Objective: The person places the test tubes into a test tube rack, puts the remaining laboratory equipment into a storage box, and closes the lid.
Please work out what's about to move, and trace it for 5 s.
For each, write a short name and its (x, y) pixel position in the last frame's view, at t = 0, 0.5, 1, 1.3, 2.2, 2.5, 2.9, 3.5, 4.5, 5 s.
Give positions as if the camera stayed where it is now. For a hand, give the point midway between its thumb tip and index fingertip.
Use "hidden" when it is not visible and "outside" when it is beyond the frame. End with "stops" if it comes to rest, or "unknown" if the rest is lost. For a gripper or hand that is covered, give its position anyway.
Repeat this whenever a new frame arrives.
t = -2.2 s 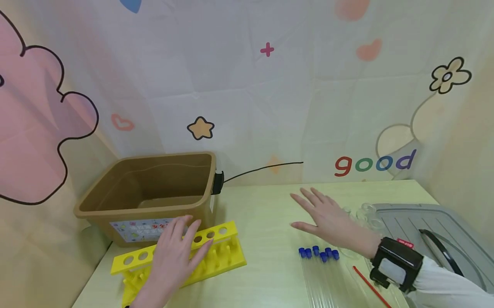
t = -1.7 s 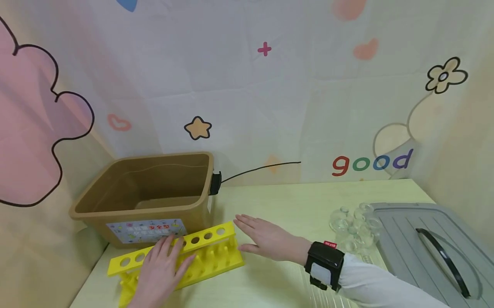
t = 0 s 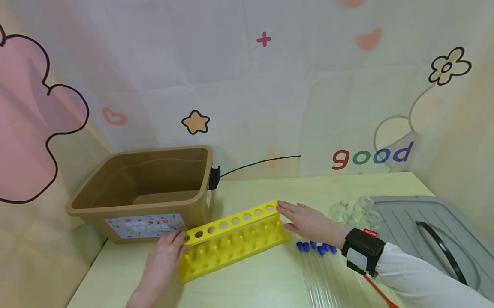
yellow test tube rack: (232, 239) (248, 237) (259, 229) (266, 224) (277, 215) stops
left hand: (196, 233) (213, 231) (223, 223) (230, 215) (240, 202) (242, 201) (239, 200) (285, 240) (305, 255) (302, 261)
right hand: (282, 214) (284, 205) (294, 200) (302, 199) (313, 199) stops

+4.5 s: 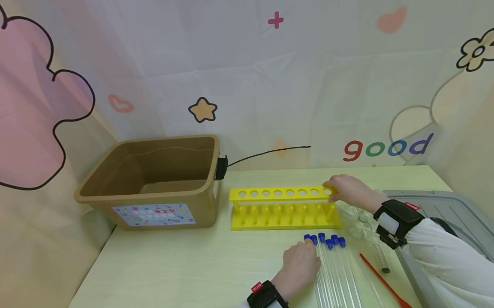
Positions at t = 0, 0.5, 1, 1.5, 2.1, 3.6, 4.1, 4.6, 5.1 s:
blue-capped test tube: (313, 273) (311, 273) (305, 272) (298, 271) (284, 244) (238, 181) (238, 183) (239, 190) (239, 195)
left hand: (313, 249) (309, 255) (305, 254) (302, 253) (286, 230) (243, 169) (243, 169) (245, 177) (244, 184)

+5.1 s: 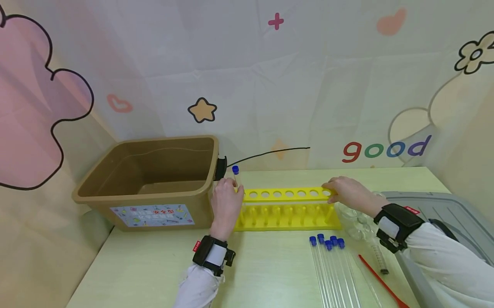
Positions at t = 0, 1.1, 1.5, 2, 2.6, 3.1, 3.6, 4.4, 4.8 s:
blue-capped test tube: (320, 275) (320, 275) (320, 275) (320, 275) (320, 275) (320, 275) (320, 275) (310, 274) (304, 273)
left hand: (244, 184) (245, 189) (245, 189) (249, 188) (287, 210) (307, 233) (311, 243) (306, 242) (305, 242)

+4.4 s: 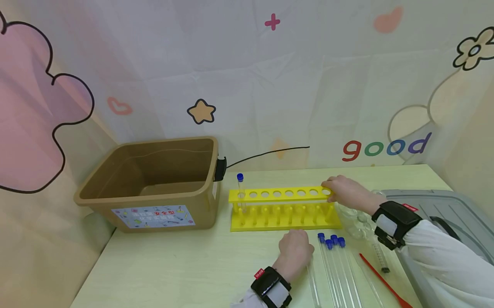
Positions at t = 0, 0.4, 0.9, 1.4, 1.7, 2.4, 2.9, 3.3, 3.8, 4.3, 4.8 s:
blue-capped test tube: (311, 273) (305, 273) (296, 265) (279, 226) (263, 196) (251, 183) (251, 184) (250, 188) (251, 194) (252, 198) (252, 198)
left hand: (306, 242) (306, 242) (299, 237) (279, 201) (264, 175) (255, 162) (254, 162) (256, 166) (257, 174) (257, 179) (257, 180)

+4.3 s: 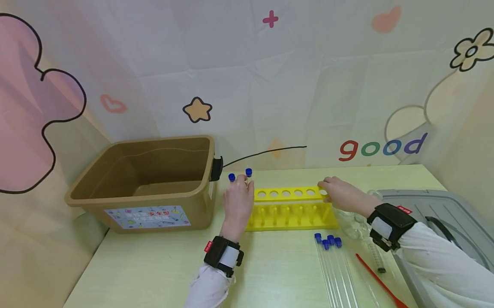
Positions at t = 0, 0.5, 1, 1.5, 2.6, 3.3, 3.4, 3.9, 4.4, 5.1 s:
blue-capped test tube: (325, 272) (325, 272) (325, 272) (325, 272) (325, 272) (325, 272) (324, 271) (314, 270) (306, 270) (296, 261)
left hand: (254, 179) (254, 180) (252, 181) (249, 186) (301, 233) (318, 247) (318, 249) (310, 248) (307, 248) (299, 242)

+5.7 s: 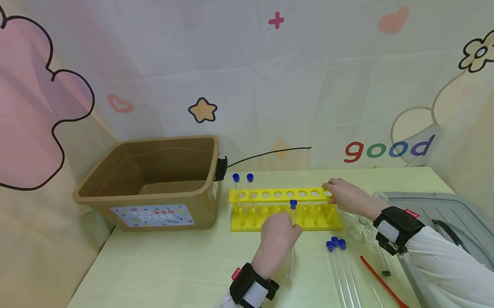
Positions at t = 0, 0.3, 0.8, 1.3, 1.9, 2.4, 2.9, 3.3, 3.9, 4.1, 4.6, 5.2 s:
blue-capped test tube: (292, 242) (285, 228) (274, 206) (269, 187) (263, 182) (263, 183) (263, 186) (263, 189) (264, 194) (263, 196) (264, 198) (264, 200)
left hand: (293, 226) (285, 213) (276, 193) (271, 176) (269, 169) (269, 170) (269, 172) (269, 175) (269, 181) (268, 182) (269, 185) (269, 186)

